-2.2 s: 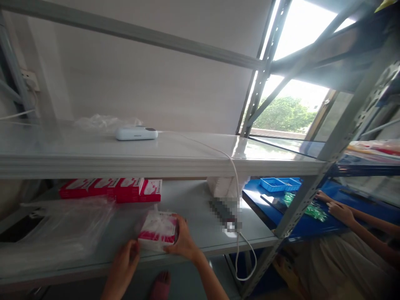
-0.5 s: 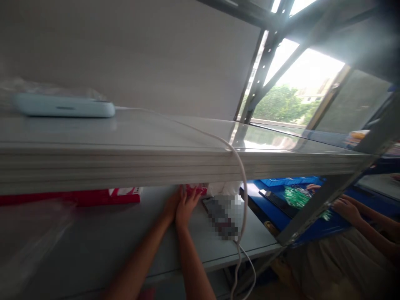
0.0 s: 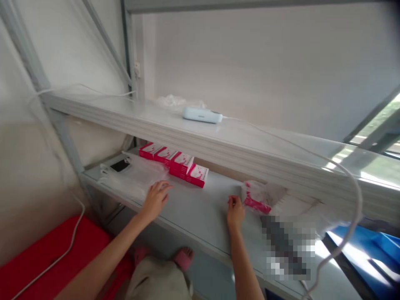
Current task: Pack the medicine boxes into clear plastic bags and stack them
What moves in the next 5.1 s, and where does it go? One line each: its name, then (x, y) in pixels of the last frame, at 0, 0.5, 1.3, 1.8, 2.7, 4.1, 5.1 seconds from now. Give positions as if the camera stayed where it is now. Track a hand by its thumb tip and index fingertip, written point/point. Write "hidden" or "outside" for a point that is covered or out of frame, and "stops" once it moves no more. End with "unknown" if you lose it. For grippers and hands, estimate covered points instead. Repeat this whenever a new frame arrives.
clear plastic bag: hidden (136, 175) (152, 180) (200, 204) (239, 205) (222, 237) (219, 226)
clear plastic bag: hidden hidden (144, 183) (191, 208) (199, 218) (140, 167) (135, 178)
left hand: (166, 195)/(174, 188) (123, 185)/(127, 186) (157, 193)/(161, 192) (184, 224)/(189, 224) (193, 239)/(200, 234) (123, 171)/(128, 169) (128, 179)/(126, 179)
right hand: (231, 196)/(228, 197) (217, 194)/(215, 197) (171, 192)/(165, 188) (227, 222)/(214, 204) (256, 219)/(258, 216) (234, 237)/(232, 233) (213, 236)/(207, 230)

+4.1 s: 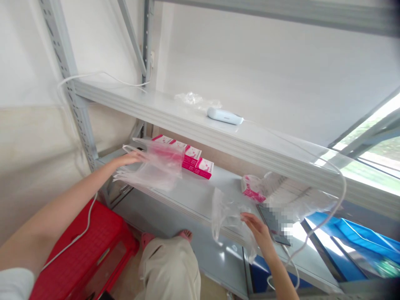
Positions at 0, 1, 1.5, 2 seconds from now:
clear plastic bag: (233, 219) (228, 211) (225, 209) (223, 206)
clear plastic bag: (159, 158) (154, 168) (153, 169) hidden
left hand: (145, 161)/(148, 160) (147, 169)/(146, 169) (141, 170)/(150, 165) unknown
right hand: (244, 219)/(241, 216) (225, 218)/(218, 214) (222, 215)/(216, 212) (220, 211)/(215, 207)

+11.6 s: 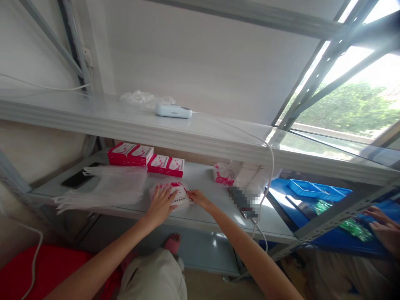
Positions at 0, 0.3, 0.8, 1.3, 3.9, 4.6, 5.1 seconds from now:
left hand: (175, 204)/(178, 192) (174, 206)/(177, 192) (149, 217)/(146, 220) (153, 217)/(150, 230) (152, 166)/(155, 166) (168, 174)/(168, 177) (172, 179)/(177, 175)

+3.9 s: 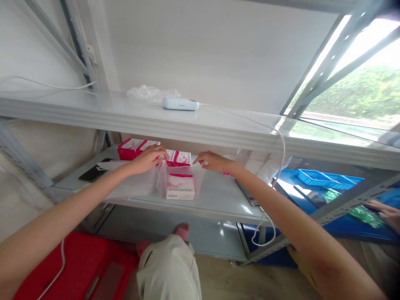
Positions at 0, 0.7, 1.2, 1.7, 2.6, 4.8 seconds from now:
left hand: (162, 159)/(165, 160) (178, 167)/(178, 169) (182, 172)/(186, 168) (182, 176)/(181, 164) unknown
right hand: (201, 171)/(195, 165) (187, 166)/(180, 168) unknown

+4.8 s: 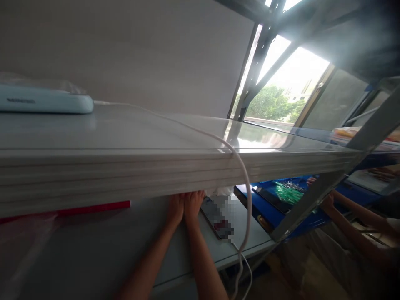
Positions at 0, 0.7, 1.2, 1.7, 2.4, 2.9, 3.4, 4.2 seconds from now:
pink and white medicine boxes: hidden (188, 193) (187, 194) (181, 185) stops
clear plastic bag: hidden (188, 192) (187, 193) (179, 182) stops
clear plastic bag: outside outside outside outside outside outside outside (95, 273)
right hand: (189, 192)/(188, 184) (200, 191)/(200, 185) (193, 192)/(198, 184) (144, 270)/(144, 248) (140, 283)/(141, 260) (111, 252)/(110, 242) (134, 249)/(136, 249) (86, 280)/(98, 265)

